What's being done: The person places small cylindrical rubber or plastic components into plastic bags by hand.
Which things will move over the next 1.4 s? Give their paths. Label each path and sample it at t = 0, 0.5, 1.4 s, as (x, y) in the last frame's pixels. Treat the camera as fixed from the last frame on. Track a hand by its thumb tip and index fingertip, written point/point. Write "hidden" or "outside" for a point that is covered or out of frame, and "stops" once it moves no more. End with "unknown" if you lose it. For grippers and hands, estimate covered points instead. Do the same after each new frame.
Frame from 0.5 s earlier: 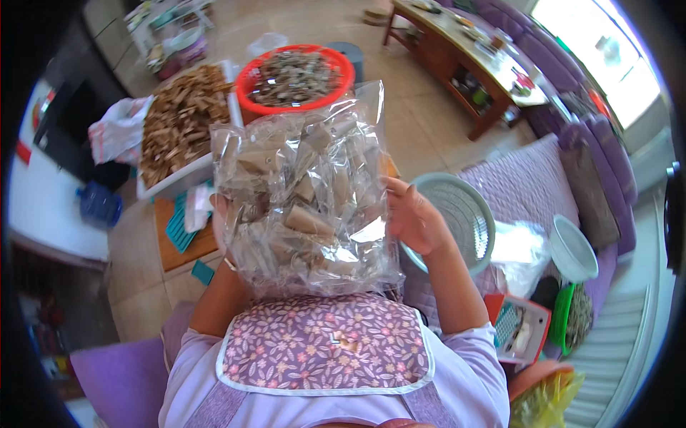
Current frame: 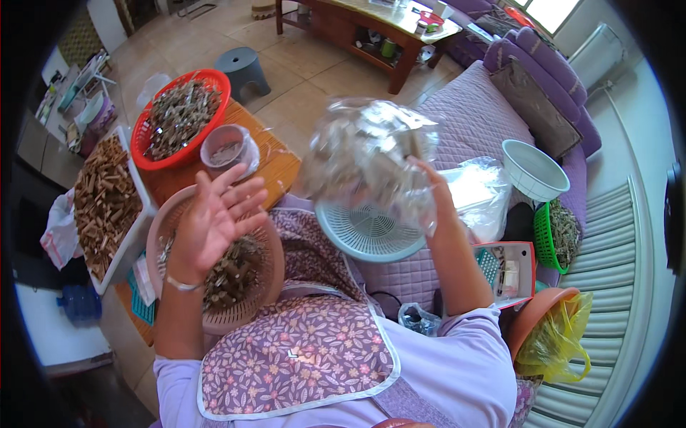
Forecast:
clear plastic bag filled with brown cylindrical parts: (370, 160) (485, 143) (463, 141)
left hand: (198, 170)/(245, 169) (135, 240)/(159, 224) (162, 305)/(145, 299)
right hand: (413, 164)/(390, 162) (473, 163)/(474, 162) (467, 118)/(461, 105)

